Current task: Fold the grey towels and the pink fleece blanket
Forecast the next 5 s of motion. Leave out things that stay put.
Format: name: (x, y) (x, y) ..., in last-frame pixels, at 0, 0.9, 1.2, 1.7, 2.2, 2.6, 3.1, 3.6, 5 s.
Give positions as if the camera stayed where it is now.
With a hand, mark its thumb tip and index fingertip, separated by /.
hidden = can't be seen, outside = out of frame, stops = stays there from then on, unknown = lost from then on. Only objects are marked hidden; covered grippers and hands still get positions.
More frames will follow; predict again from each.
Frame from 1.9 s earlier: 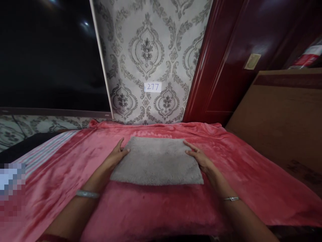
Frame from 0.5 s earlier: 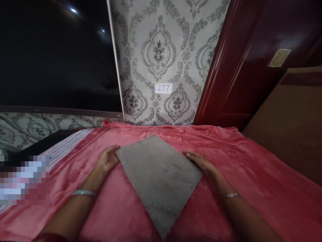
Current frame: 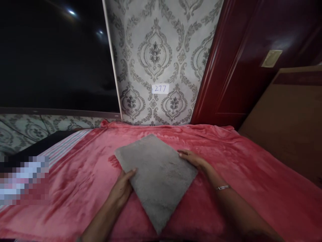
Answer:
left hand: (139, 169)/(137, 163) (151, 140)/(157, 134) (155, 146)/(156, 141) (161, 160)/(158, 148) (161, 160)/(162, 150) (162, 186)/(162, 167) (162, 185)/(163, 166) (161, 185)/(162, 164) (153, 172)/(154, 157)
right hand: (178, 155)/(176, 151) (170, 213)/(167, 194) (189, 181)/(181, 174) (173, 175)/(173, 160) (190, 168)/(191, 156) (164, 178)/(168, 161) (175, 176)/(178, 159) (172, 172)/(176, 156) (152, 207)/(144, 187)

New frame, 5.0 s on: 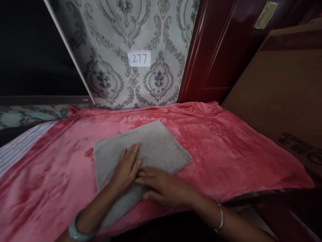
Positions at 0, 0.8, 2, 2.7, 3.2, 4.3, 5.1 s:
folded grey towel: (136, 161) (136, 161) (136, 161) (136, 161) (142, 162) (140, 164) (157, 164)
left hand: (139, 161)/(139, 145) (135, 161)/(129, 141) (135, 176)/(131, 157) (142, 147)/(137, 134) (129, 144)/(127, 136) (110, 168)/(107, 161) (128, 161)/(129, 156)
right hand: (140, 200)/(129, 180) (135, 178)/(128, 163) (148, 146)/(149, 134) (147, 137)/(147, 129) unknown

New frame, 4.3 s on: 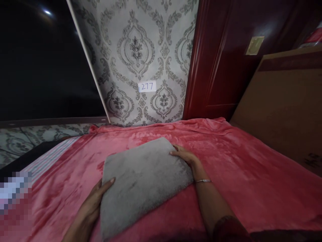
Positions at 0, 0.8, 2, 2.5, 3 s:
folded grey towel: (143, 178) (158, 175) (162, 184) (156, 184) (151, 160)
left hand: (118, 180)/(117, 174) (134, 175)/(135, 170) (132, 180)/(135, 171) (130, 179)/(132, 169) (127, 181)/(128, 169)
right hand: (170, 153)/(166, 147) (188, 155)/(184, 152) unknown

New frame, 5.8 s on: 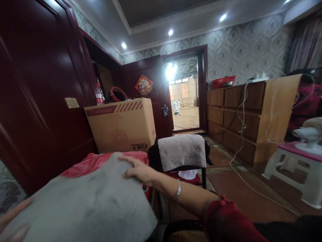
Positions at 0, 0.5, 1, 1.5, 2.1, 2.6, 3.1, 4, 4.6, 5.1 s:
folded grey towel: (88, 205) (174, 143) (180, 151) (183, 151) (184, 153) (184, 153) (184, 153) (184, 153) (184, 153) hidden
right hand: (118, 180)/(116, 160) (190, 123)/(186, 114) (194, 133)/(192, 129) (197, 132)/(195, 130) (190, 149)/(184, 131) (189, 148)/(184, 132) (198, 150)/(190, 130) (189, 148)/(183, 136) outside/(63, 235) outside/(74, 237)

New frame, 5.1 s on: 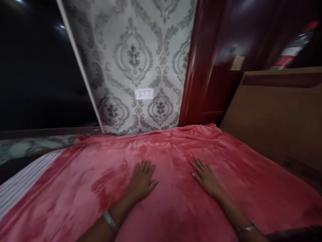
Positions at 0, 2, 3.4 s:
pink fleece blanket: (156, 185) (166, 160) (155, 180)
left hand: (157, 181)/(156, 166) (173, 159)/(174, 149) (99, 172)/(96, 165)
right hand: (193, 173)/(191, 162) (207, 124)/(207, 123) (179, 165)/(176, 155)

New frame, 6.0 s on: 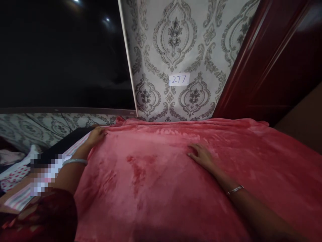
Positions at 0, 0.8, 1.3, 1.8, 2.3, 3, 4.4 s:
pink fleece blanket: (174, 178) (170, 178) (171, 180) (173, 178) (173, 178) (176, 166) (184, 163)
left hand: (106, 133)/(109, 132) (100, 127)/(102, 127) (100, 130)/(102, 130) (106, 138)/(105, 139) (108, 138)/(109, 136) (153, 143)/(154, 144) unknown
right hand: (188, 153)/(187, 146) (176, 152)/(177, 143) (186, 142)/(182, 144) (186, 148)/(182, 150) (182, 152)/(182, 154) (188, 146)/(186, 145) (272, 145)/(263, 146)

